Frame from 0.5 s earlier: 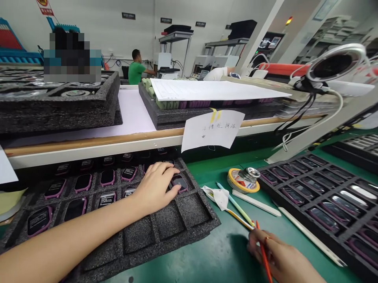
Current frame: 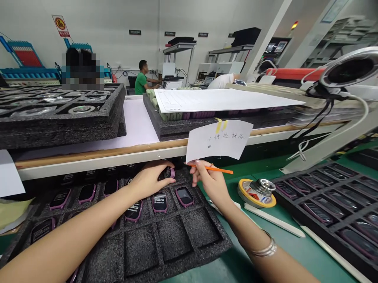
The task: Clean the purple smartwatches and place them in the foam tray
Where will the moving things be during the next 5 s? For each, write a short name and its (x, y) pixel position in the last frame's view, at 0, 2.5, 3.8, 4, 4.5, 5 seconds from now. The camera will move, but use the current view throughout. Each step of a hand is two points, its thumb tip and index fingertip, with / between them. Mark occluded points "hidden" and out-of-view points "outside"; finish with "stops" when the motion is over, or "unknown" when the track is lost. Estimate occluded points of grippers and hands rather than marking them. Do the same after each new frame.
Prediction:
orange plastic stick: (215, 169) (181, 161) (165, 164) (165, 163) (171, 159) (151, 170)
purple smartwatch: hidden hidden hidden hidden (133, 181) (125, 184)
left hand: (175, 178)/(176, 167) (167, 172)/(160, 175) (156, 184)/(152, 168) (156, 184)/(152, 169) (146, 185)/(139, 189) (133, 191)/(135, 182)
right hand: (193, 159)/(185, 168) (173, 154)/(173, 158) (154, 161)/(159, 171) (152, 162)/(159, 170) (158, 158)/(161, 166) (133, 173)/(142, 173)

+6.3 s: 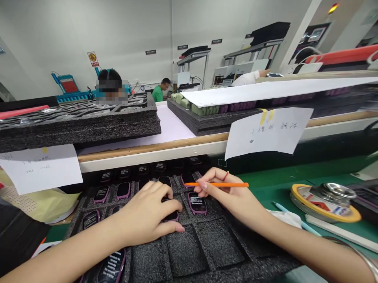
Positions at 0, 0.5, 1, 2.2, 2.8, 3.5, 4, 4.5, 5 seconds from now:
orange plastic stick: (216, 185) (205, 203) (204, 201) (234, 179) (227, 181) (236, 182) (163, 171) (154, 171) (152, 173)
purple smartwatch: (144, 185) (144, 185) (144, 185) (144, 185) (144, 185) (141, 188) stops
left hand: (184, 229)/(180, 213) (176, 229)/(170, 198) (176, 232)/(170, 201) (204, 217)/(204, 203) (201, 216)/(199, 189) (165, 180)/(162, 186) (146, 195)/(147, 189) (144, 198)/(145, 188) (146, 199)/(140, 179)
right hand: (197, 182)/(202, 187) (187, 202)/(191, 208) (186, 201)/(192, 210) (218, 174)/(214, 190) (211, 177)/(208, 194) (216, 178)/(206, 185) (146, 170)/(146, 175) (141, 170)/(147, 181) (139, 173)/(145, 183)

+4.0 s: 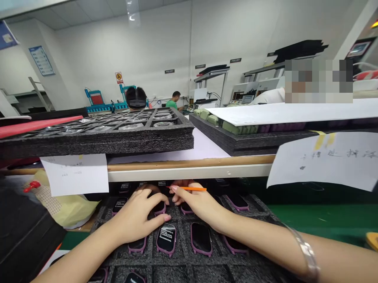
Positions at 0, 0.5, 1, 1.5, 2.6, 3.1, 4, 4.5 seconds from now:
orange plastic stick: (189, 189) (178, 188) (177, 189) (176, 189) (188, 209) (186, 209) (153, 190) (155, 191)
purple smartwatch: (167, 238) (167, 238) (167, 238) (167, 238) (161, 239) (161, 237) (170, 247) (170, 247)
left hand: (167, 214)/(168, 206) (165, 216)/(166, 204) (167, 218)/(160, 194) (167, 218)/(161, 193) (168, 263)/(158, 225) (164, 249)/(161, 210) (138, 219)/(140, 211) (137, 219)/(135, 202)
right hand: (170, 185)/(169, 191) (165, 184)/(169, 198) (163, 188)/(168, 199) (161, 189)/(168, 199) (166, 213)/(177, 216) (163, 223)/(176, 218) (139, 187)/(139, 194) (140, 191)/(141, 199)

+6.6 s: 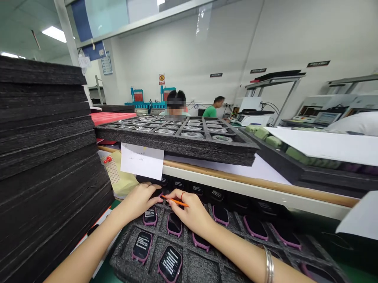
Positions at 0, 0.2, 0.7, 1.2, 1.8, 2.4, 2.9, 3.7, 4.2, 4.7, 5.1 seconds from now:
orange plastic stick: (175, 201) (175, 200) (179, 200) (172, 213) (173, 214) (178, 203) (199, 202) (194, 210) (211, 267) outside outside
purple smartwatch: (174, 224) (174, 224) (174, 224) (174, 224) (174, 224) (174, 224) (166, 224) (167, 226) (176, 230) stops
left hand: (160, 197)/(162, 188) (160, 195)/(162, 186) (163, 225)/(158, 220) (154, 229)/(151, 212) (154, 230)/(150, 209) (156, 228)/(158, 217) (180, 243)/(176, 226) (176, 239)/(178, 207) (171, 271)/(174, 257) (170, 268)/(174, 248) (172, 270)/(172, 250)
right hand: (170, 200)/(165, 201) (167, 200)/(165, 201) (172, 200)/(165, 197) (163, 213)/(163, 214) (161, 217)/(164, 217) (169, 198)/(168, 201) (190, 195)/(185, 199) (184, 208)/(186, 213) (186, 259)/(196, 257) outside outside

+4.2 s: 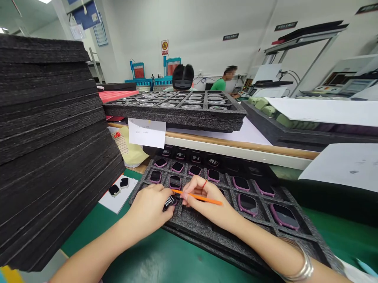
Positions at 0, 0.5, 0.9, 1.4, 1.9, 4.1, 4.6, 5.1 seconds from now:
orange plastic stick: (198, 197) (200, 213) (200, 216) (180, 211) (174, 208) outside (315, 188) (316, 179)
purple smartwatch: hidden hidden hidden (149, 194) (148, 194) (118, 253) hidden hidden
left hand: (171, 204)/(174, 198) (170, 203)/(174, 193) (172, 204)/(172, 194) (152, 195)/(155, 185) (153, 199)/(152, 187) (116, 199)/(122, 192) (276, 198)/(278, 198) (279, 193)/(284, 190)
right hand: (181, 193)/(188, 194) (186, 211)/(187, 209) (187, 209)/(188, 211) (171, 207)/(165, 204) (165, 206)/(163, 206) outside (292, 173)/(280, 176) (294, 170)/(284, 173)

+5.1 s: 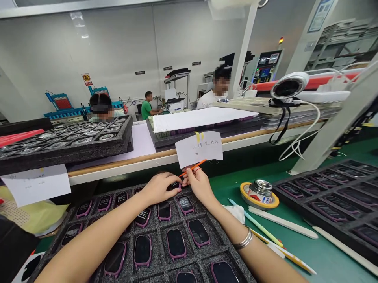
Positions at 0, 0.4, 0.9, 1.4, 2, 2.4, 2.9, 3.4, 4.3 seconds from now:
orange plastic stick: (193, 167) (192, 169) (193, 169) (201, 175) (198, 182) (183, 175) (174, 174) (173, 176) (182, 186)
left hand: (180, 189)/(183, 184) (179, 190)/(177, 174) (180, 191)/(180, 176) (190, 215)/(190, 203) (189, 218)/(184, 197) (166, 195)/(165, 187) (160, 198)/(162, 192) (159, 199)/(159, 181) (167, 224)/(169, 211)
right hand: (182, 166)/(181, 170) (182, 169)/(181, 170) (182, 169)/(181, 171) (191, 171)/(190, 178) (186, 182)/(190, 187) (170, 175)/(170, 178) (163, 174)/(161, 176) (162, 175)/(161, 179) (172, 184)/(174, 190)

